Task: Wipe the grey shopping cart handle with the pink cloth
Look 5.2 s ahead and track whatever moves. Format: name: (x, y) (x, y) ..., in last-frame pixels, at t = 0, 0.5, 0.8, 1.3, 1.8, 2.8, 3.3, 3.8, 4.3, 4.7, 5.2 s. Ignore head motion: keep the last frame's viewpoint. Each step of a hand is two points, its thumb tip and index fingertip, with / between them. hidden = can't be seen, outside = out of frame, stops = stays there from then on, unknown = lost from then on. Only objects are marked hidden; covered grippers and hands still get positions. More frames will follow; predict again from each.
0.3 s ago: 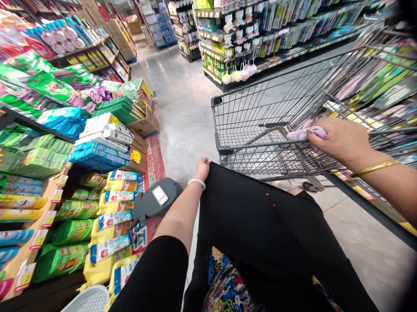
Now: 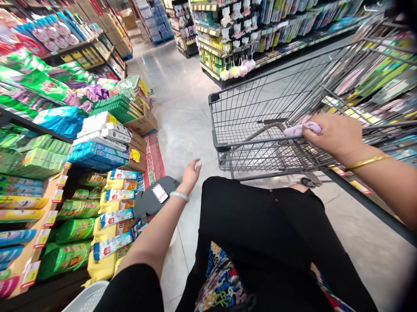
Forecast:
grey wire shopping cart: (283, 117) (293, 115) (293, 116) (299, 116) (296, 111) (277, 109) (283, 112) (282, 117) (288, 120) stops
pink cloth: (301, 130) (298, 128) (298, 129) (298, 127) (298, 132) (284, 135) (284, 133) (283, 134) (277, 135) (258, 231) (258, 244)
left hand: (203, 165)/(203, 161) (231, 221)/(233, 222) (243, 283)/(247, 281) (235, 171)/(236, 172) (222, 177)/(217, 177) (213, 162)/(212, 165) (225, 208)/(228, 207) (220, 218)/(223, 214) (234, 193)/(227, 197) (228, 171)/(223, 175) (232, 170)/(233, 175)
right hand: (306, 130)/(312, 131) (303, 129)/(308, 130) (304, 129)/(310, 130) (303, 127)/(305, 130) (293, 133)/(294, 133) (287, 134)/(292, 134) (285, 134)/(291, 135) (285, 134)/(290, 134) (282, 139)/(281, 137) (225, 237)/(234, 224) (230, 231)/(239, 231)

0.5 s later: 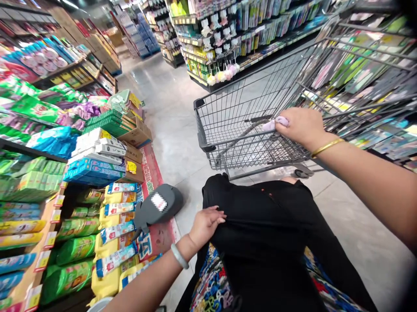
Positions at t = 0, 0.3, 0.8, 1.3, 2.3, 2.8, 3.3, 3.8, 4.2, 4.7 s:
grey wire shopping cart: (267, 113) (268, 114) (273, 113) (268, 109) (253, 109) (257, 111) (258, 116) (263, 117) stops
pink cloth: (274, 124) (274, 124) (274, 123) (274, 127) (263, 131) (262, 130) (262, 131) (254, 132) (251, 225) (251, 236)
left hand: (224, 218)/(227, 219) (237, 274)/(242, 272) (226, 171)/(227, 172) (216, 178)/(210, 178) (205, 165)/(205, 168) (219, 206)/(222, 205) (213, 216)/(217, 212) (225, 191)/(220, 196) (218, 171)/(215, 176) (224, 170)/(225, 175)
right hand: (278, 124)/(284, 125) (278, 124)/(284, 124) (277, 123)/(281, 125) (269, 129)/(271, 128) (265, 130)/(270, 130) (263, 130)/(269, 131) (263, 131)/(268, 130) (259, 136)/(259, 133) (220, 234)/(229, 220) (224, 228)/(233, 227)

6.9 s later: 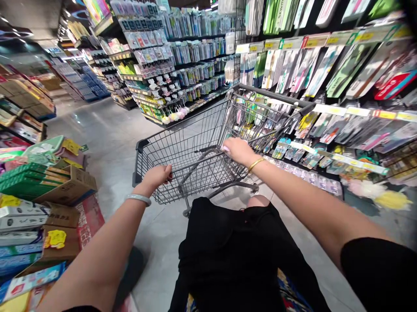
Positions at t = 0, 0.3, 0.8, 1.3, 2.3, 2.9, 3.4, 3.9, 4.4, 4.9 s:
pink cloth: (225, 149) (245, 141) (246, 149) (255, 156) (271, 169) (251, 176) (246, 182) (246, 182) (253, 179) (278, 179)
left hand: (174, 165)/(172, 179) (169, 164)/(166, 178) (212, 154)/(206, 170) (208, 160)/(203, 174) (239, 163)/(232, 177) (239, 163)/(234, 174) stops
right hand: (225, 149)/(226, 148) (244, 140)/(248, 141) (239, 147)/(248, 147) (248, 150)/(256, 153) (271, 166)/(267, 163) (248, 186)/(242, 185) (241, 192)/(236, 192) (244, 189)/(240, 191) (259, 185)/(257, 185) (290, 172)/(283, 171)

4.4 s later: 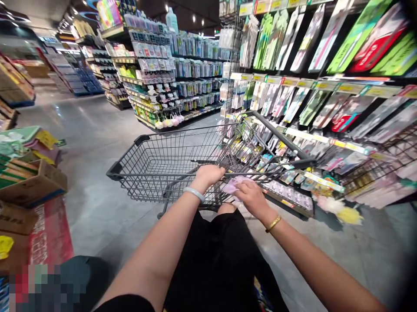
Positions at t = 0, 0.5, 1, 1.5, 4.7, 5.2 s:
grey wire shopping cart: (199, 163) (196, 166) (192, 164) (186, 167) (204, 162) (204, 162)
pink cloth: (235, 185) (254, 187) (270, 180) (267, 175) hidden hidden
smartphone with pink screen: hidden hidden hidden hidden (47, 296) (48, 285)
left hand: (223, 169)/(217, 177) (223, 169)/(218, 179) (223, 168)/(217, 178) (257, 166)/(249, 173) (63, 301)/(56, 311) (70, 290)/(65, 299)
right hand: (240, 191)/(238, 192) (265, 181)/(259, 180) (283, 177)/(276, 173) (276, 167)/(268, 163) unknown

